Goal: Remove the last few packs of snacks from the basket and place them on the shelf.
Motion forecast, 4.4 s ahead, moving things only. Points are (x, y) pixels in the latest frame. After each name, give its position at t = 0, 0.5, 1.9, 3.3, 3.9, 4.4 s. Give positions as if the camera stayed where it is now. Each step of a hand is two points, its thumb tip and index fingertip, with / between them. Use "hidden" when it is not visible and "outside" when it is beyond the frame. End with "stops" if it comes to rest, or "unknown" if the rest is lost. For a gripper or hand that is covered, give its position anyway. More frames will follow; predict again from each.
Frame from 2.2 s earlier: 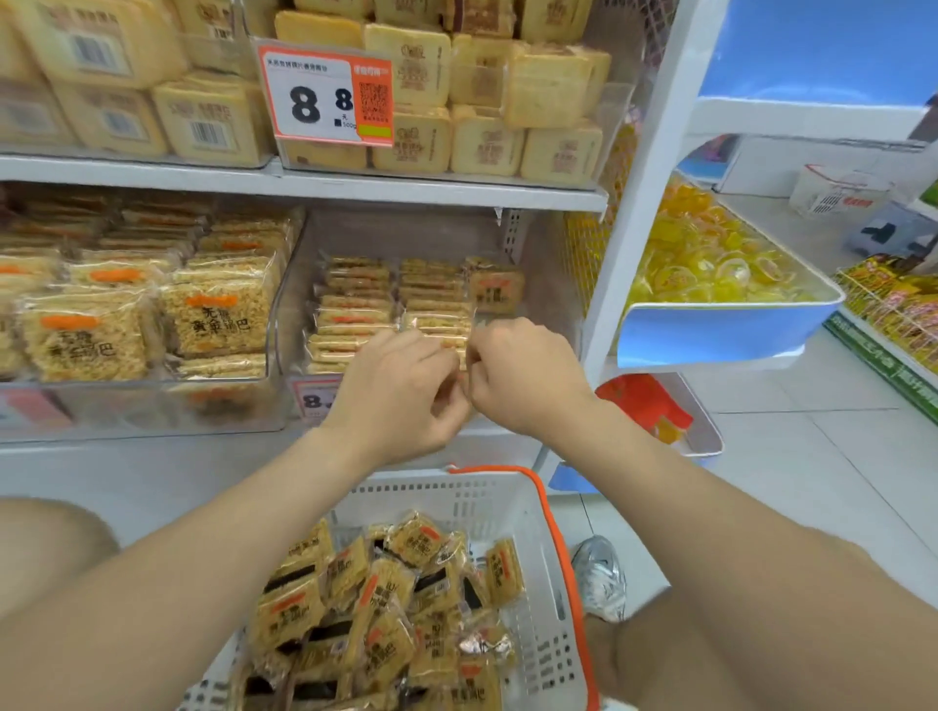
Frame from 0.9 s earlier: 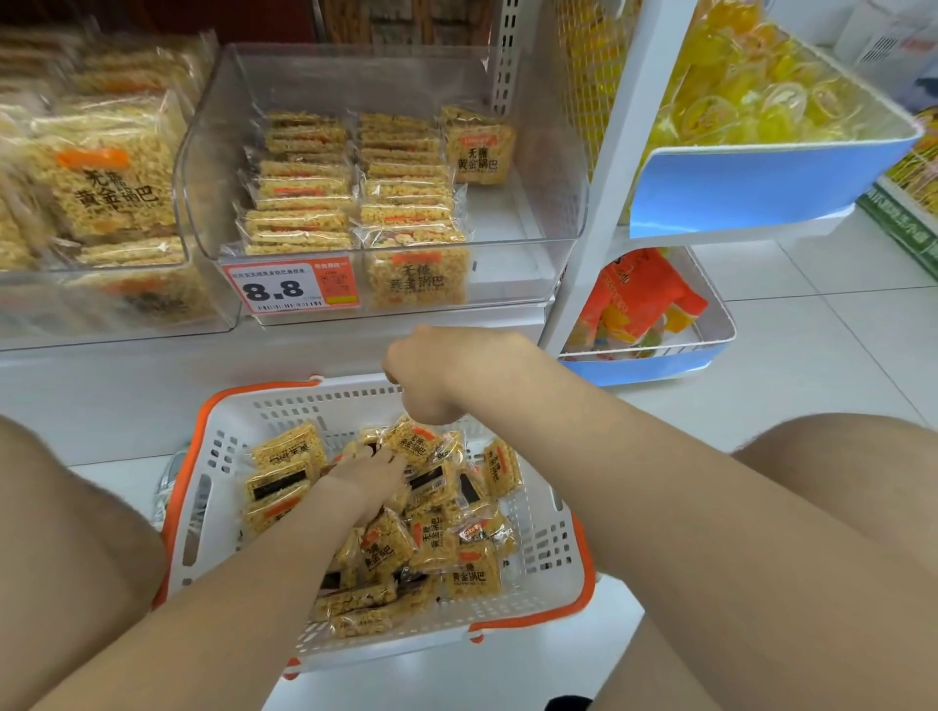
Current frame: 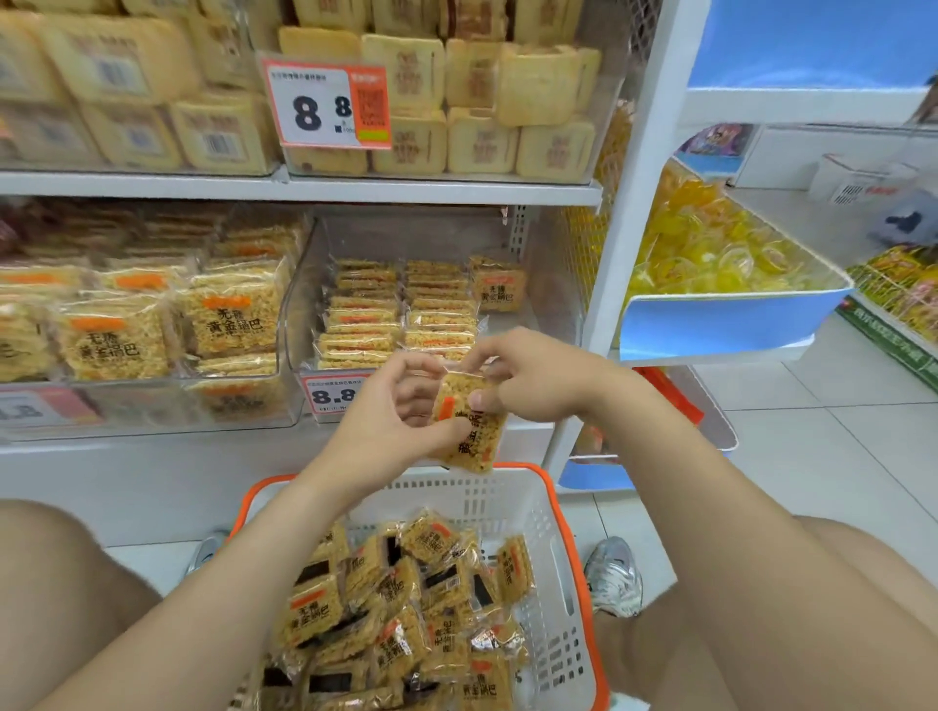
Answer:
rice cracker pack with orange label: (469, 421) (478, 299) (515, 284) (497, 296) stops
rice cracker pack with orange label: (399, 642) (399, 642) (399, 642) (399, 642) (433, 586) (465, 457)
left hand: (470, 424)/(447, 378) (471, 304)/(469, 275) (475, 294)/(484, 275) (387, 597)/(432, 584) (433, 567)/(439, 567) (469, 396)/(445, 383)
right hand: (466, 400)/(461, 375) (527, 300)/(519, 294) (549, 285)/(555, 268) (473, 502)/(466, 509) (462, 473)/(459, 478) (468, 435)/(451, 391)

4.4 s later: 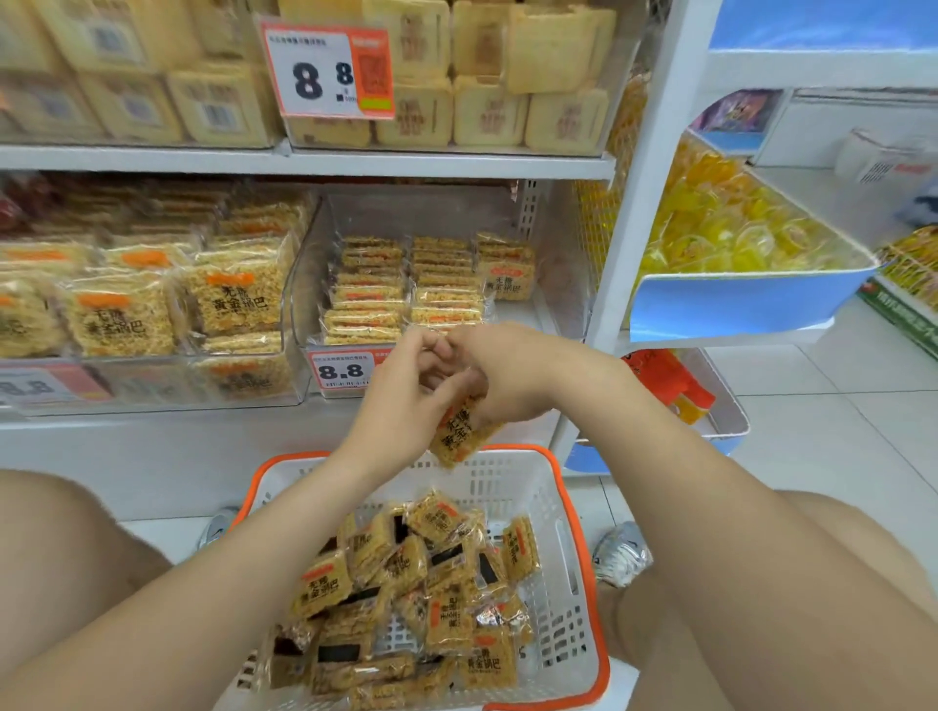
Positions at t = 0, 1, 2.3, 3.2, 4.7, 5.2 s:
rice cracker pack with orange label: (460, 430) (496, 224) (492, 280) (494, 281) (506, 293) (506, 293)
left hand: (474, 376)/(450, 363) (466, 287)/(444, 258) (469, 297)/(441, 275) (454, 286)/(445, 278) (384, 662)/(378, 639) (376, 570)/(363, 592)
right hand: (473, 415)/(456, 371) (519, 236)/(522, 207) (524, 281)/(508, 270) (511, 282)/(514, 274) (430, 569)/(424, 575) (425, 584)/(403, 564)

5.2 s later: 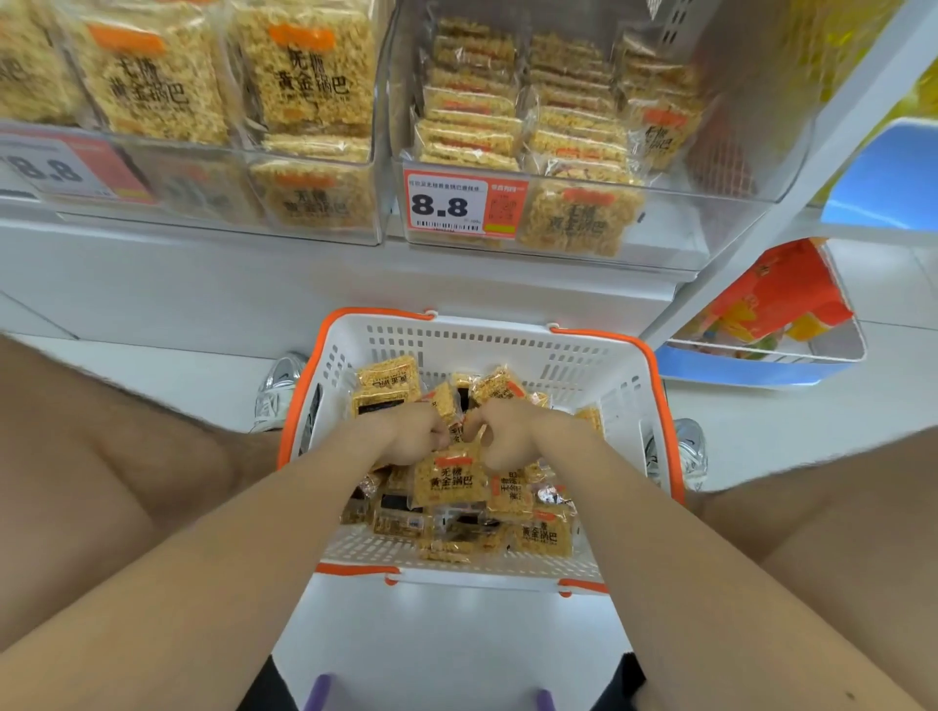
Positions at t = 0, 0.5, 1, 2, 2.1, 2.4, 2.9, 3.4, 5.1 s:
rice cracker pack with orange label: (451, 476) (487, 352) (614, 59) (635, 123) (645, 140) (648, 105) (641, 124) (641, 147) (674, 136)
left hand: (442, 439)/(430, 458) (474, 277)/(488, 297) (611, 35)/outside (638, 130)/(587, 122) (628, 137)/(585, 123) (615, 138)/(581, 126) (615, 132)/(585, 127) (613, 127)/(598, 117) (361, 325)/(389, 328)
right hand: (493, 461)/(467, 437) (489, 334)/(514, 351) (631, 51)/(646, 35) (668, 109)/(635, 80) (686, 124)/(655, 103) (698, 97)/(674, 76) (673, 120)/(692, 84) (671, 111)/(689, 92) (462, 374)/(451, 372)

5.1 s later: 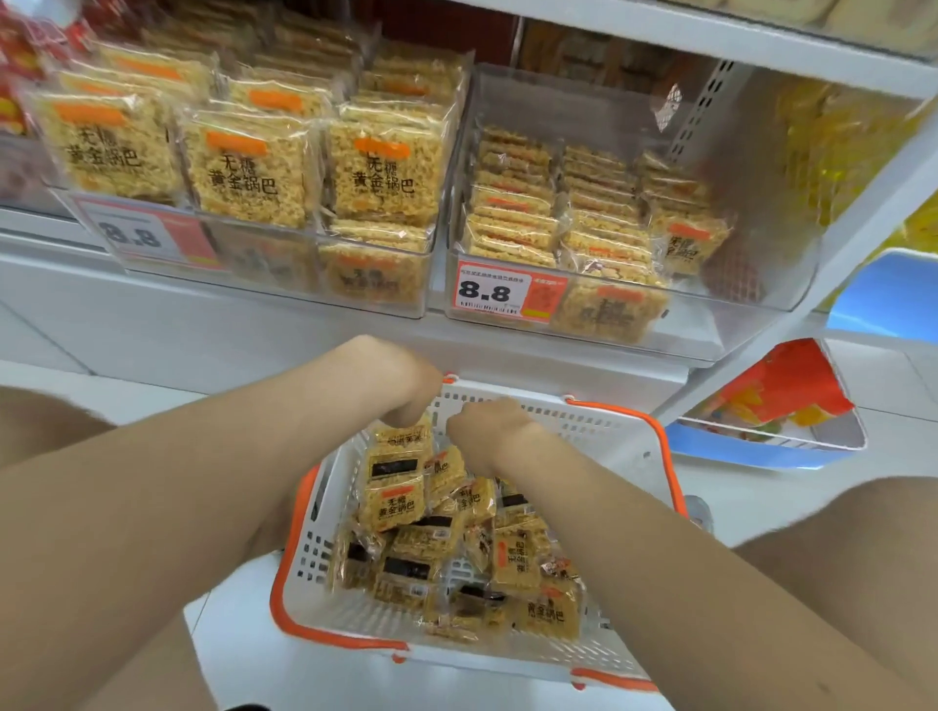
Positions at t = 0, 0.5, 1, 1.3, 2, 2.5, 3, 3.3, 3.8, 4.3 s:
rice cracker pack with orange label: (393, 504) (374, 504) (393, 480) (416, 429) (510, 250) (587, 170) (710, 188) (706, 212) (680, 242) (673, 250)
right hand: (482, 443)/(471, 440) (406, 486)/(350, 428) (401, 466)/(395, 442) (429, 394)/(426, 404) (557, 195)/(552, 237) (581, 169)/(594, 183) (717, 164)/(723, 130) (745, 205)/(715, 157) (709, 235)/(678, 215) (700, 232)/(695, 220)

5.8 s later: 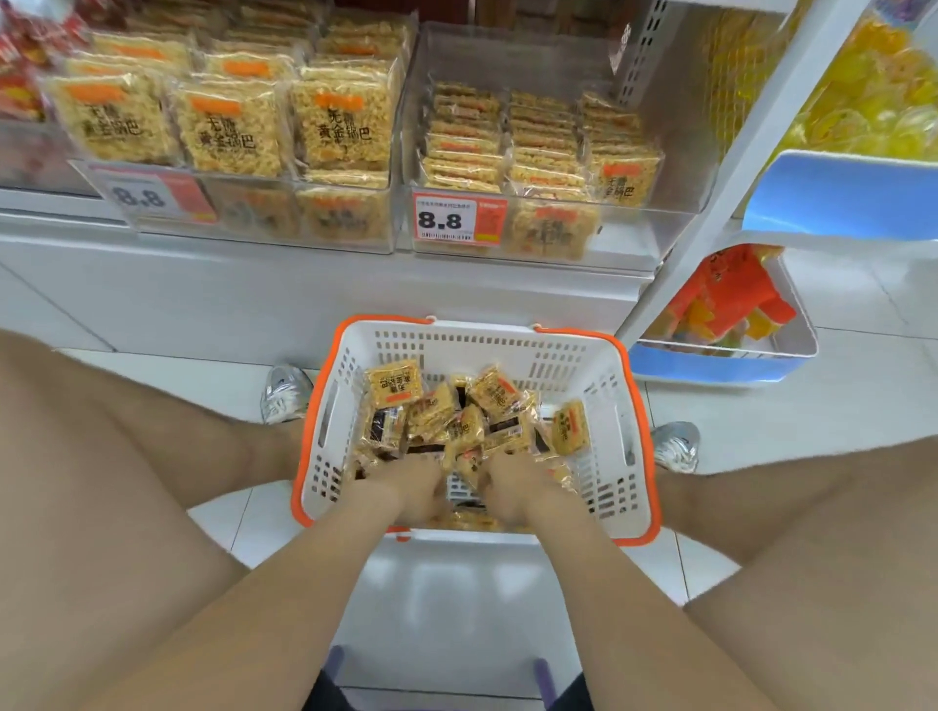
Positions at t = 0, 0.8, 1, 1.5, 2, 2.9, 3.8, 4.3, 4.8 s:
rice cracker pack with orange label: hidden (460, 433) (452, 407) (465, 380) (489, 328) (617, 157) (606, 189) (606, 179) (624, 197)
left hand: (443, 502)/(432, 508) (411, 429)/(421, 442) (418, 379)/(433, 382) (431, 381)/(448, 347) (446, 310)/(456, 275) (561, 223)/(565, 160) (543, 235)/(550, 177) (551, 226)/(551, 176) (479, 330)/(464, 319)
right hand: (498, 495)/(489, 504) (508, 438)/(505, 414) (473, 418)/(473, 414) (494, 374)/(522, 344) (518, 322)/(519, 274) (657, 136)/(627, 103) (639, 168)/(628, 149) (642, 158)/(611, 152) (532, 312)/(522, 324)

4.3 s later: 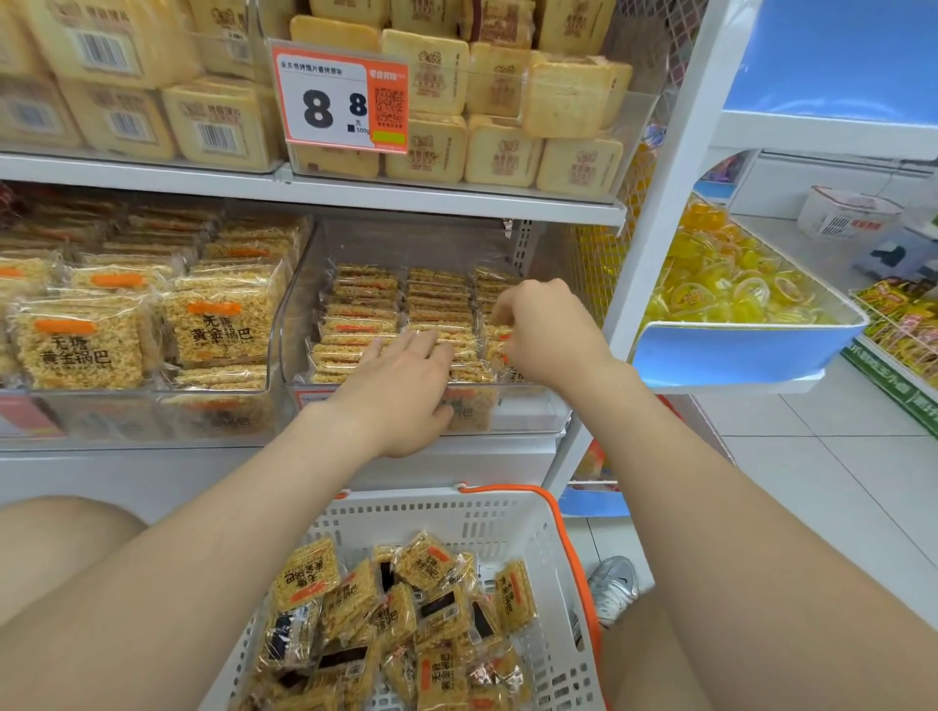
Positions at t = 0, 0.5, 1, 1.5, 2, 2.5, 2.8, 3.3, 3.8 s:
rice cracker pack with orange label: (500, 347) (520, 363) stops
rice cracker pack with orange label: (344, 668) (344, 668) (344, 668) outside (375, 560) (360, 495) (384, 454) (408, 424) (522, 301)
left hand: (448, 405)/(444, 351) (377, 530)/(362, 513) (291, 614)/(280, 613) (275, 596)/(280, 603) (282, 661)/(318, 561) (322, 526)/(320, 489) (330, 445)/(339, 427) (369, 401)/(388, 390) (455, 377)/(459, 345)
right hand: (527, 334)/(498, 328) (435, 502)/(426, 514) (368, 647)/(357, 654) outside/(334, 707) (386, 555)/(350, 577) (343, 483)/(339, 486) (379, 456)/(356, 438) (387, 417)/(394, 413) (542, 295)/(532, 272)

